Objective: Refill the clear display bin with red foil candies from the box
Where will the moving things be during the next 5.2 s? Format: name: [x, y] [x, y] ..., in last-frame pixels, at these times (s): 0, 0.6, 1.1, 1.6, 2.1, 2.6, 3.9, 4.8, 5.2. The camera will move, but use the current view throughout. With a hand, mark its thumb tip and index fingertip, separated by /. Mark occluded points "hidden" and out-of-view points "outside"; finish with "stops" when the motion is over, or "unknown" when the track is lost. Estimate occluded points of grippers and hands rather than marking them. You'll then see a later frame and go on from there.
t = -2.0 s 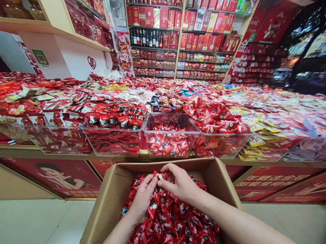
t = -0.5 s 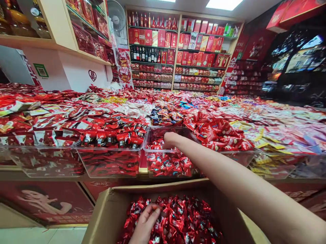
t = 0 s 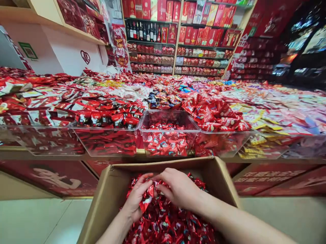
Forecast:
red foil candy: [155, 184] [159, 182] [161, 113] hidden hidden hidden hidden hidden hidden
red foil candy: [147, 200] [148, 206] [144, 200] [147, 204] [149, 199] [154, 208] [152, 204] [153, 208] [153, 206]
left hand: [152, 182]/[151, 175] [154, 181]/[156, 177] [149, 179]/[150, 175] [153, 182]/[154, 180] [153, 185]/[152, 179] [161, 188]/[160, 181] [158, 186]/[155, 180] [160, 187]/[158, 185] [160, 186]/[159, 182]
right hand: [159, 185]/[158, 180] [160, 184]/[159, 180] [171, 119]/[161, 115] unknown

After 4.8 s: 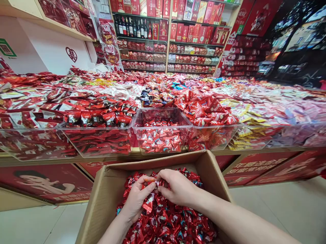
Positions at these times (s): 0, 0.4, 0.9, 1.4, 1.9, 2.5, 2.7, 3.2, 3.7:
red foil candy: [158, 183] [158, 183] [159, 178] [161, 116] hidden hidden hidden hidden hidden
red foil candy: [149, 203] [149, 201] [147, 196] [146, 196] [146, 199] [150, 193] [148, 190] [155, 173] [153, 178]
left hand: [156, 183]/[154, 181] [155, 181]/[155, 178] [150, 177]/[151, 175] [149, 178]/[150, 177] [149, 180]/[150, 179] [151, 187]/[150, 177] [150, 184]/[148, 173] [154, 181]/[152, 173] [150, 177]/[151, 170]
right hand: [161, 187]/[157, 183] [162, 185]/[158, 181] [166, 179]/[159, 177] [167, 121]/[159, 115] [169, 130]/[166, 129] [150, 142]/[149, 141] [154, 204]/[153, 187] [157, 180]/[155, 175] [164, 177]/[155, 179]

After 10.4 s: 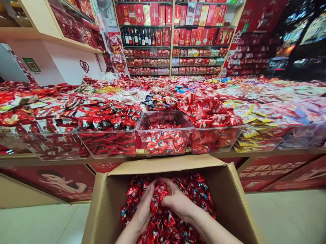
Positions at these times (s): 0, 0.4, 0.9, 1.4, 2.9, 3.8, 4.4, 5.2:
red foil candy: [161, 192] [165, 185] [164, 185] [169, 114] hidden hidden hidden hidden
right hand: [162, 201]/[158, 180] [165, 186]/[164, 181] [165, 190]/[164, 185] [170, 123]/[164, 113] [162, 202]/[160, 203] [180, 222]/[172, 216] [171, 189]/[171, 191] [172, 195]/[169, 194]

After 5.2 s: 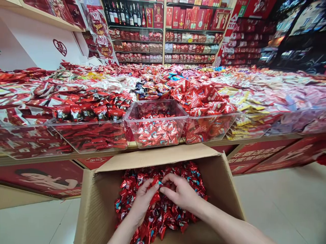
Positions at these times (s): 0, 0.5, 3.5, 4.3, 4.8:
red foil candy with blue patch: [158, 184] [166, 112] hidden hidden hidden
handful of red foil candies: hidden hidden [149, 199] [154, 185] [153, 188]
left hand: [159, 184]/[159, 182] [152, 181]/[154, 182] [150, 186]/[154, 182] [157, 188]/[153, 171] [156, 185]/[153, 172]
right hand: [166, 186]/[162, 185] [172, 122]/[159, 111] [155, 208]/[155, 204] [163, 191]/[161, 177] [167, 187]/[161, 182]

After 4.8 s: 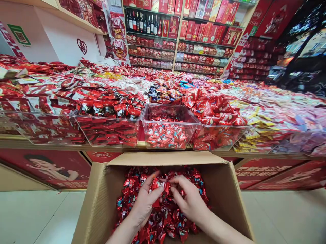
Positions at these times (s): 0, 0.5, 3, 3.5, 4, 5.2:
handful of red foil candies: [160, 188] [161, 196] [159, 188] [156, 191] [153, 195] [157, 183]
left hand: [163, 186]/[159, 173] [166, 202]/[166, 176] [163, 189]/[163, 186] unknown
right hand: [174, 189]/[168, 183] [168, 200]/[158, 187] [179, 127]/[177, 128] [156, 184]/[156, 183] unknown

